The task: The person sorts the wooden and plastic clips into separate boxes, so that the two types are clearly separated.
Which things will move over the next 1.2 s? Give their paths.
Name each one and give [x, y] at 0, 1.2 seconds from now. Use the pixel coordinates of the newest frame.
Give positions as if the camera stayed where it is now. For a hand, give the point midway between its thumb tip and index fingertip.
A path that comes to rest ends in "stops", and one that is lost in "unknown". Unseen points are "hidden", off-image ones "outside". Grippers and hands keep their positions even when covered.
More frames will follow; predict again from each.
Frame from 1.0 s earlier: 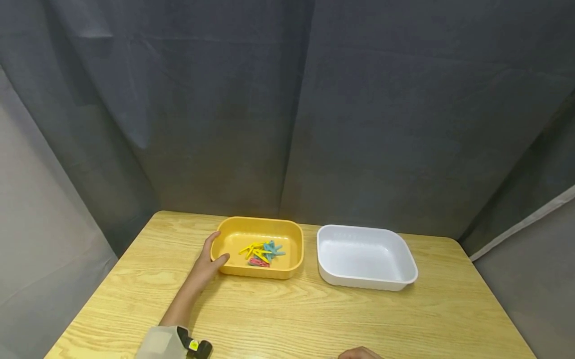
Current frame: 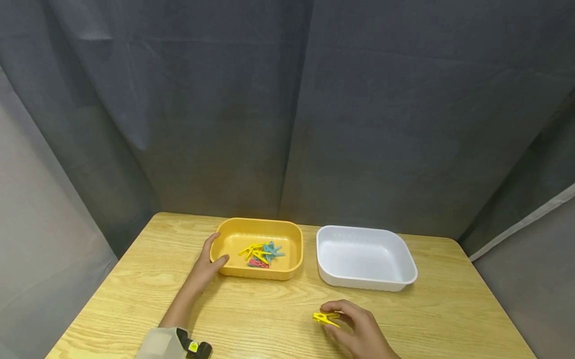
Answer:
yellow plastic clip: [326, 319] [295, 271]
right hand: [330, 315] [302, 266]

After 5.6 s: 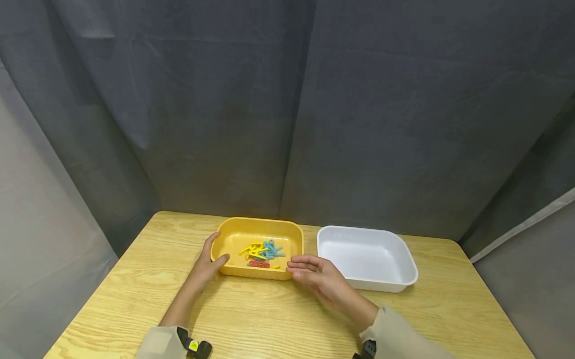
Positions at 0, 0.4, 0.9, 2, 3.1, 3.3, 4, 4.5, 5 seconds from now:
right hand: [301, 264] [310, 283] [323, 299] [340, 346] [337, 358] [337, 358] outside [341, 356] [357, 347]

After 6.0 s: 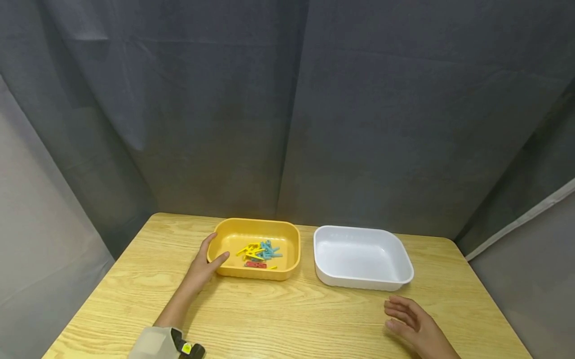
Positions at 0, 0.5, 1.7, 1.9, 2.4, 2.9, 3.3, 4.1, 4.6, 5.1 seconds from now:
left hand: [233, 240] [232, 239] [220, 251] [217, 258] [230, 280] [266, 304] [289, 320] [316, 345] [336, 353] outside
right hand: [392, 302] [417, 278] [403, 251] stops

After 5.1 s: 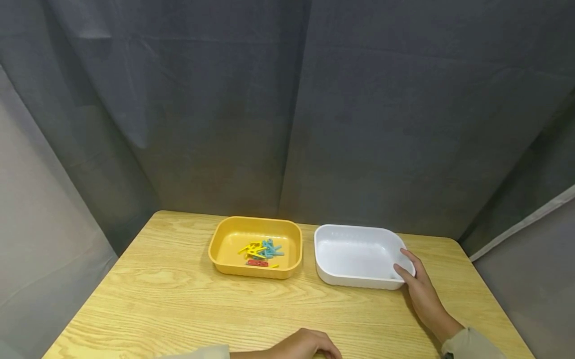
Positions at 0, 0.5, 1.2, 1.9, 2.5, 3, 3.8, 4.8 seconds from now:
small wooden clip: hidden hidden hidden hidden [335, 339] [340, 303] [348, 263] [353, 249]
left hand: [345, 358] outside [341, 356] [342, 356] [345, 337] [349, 301] [357, 261] [361, 246]

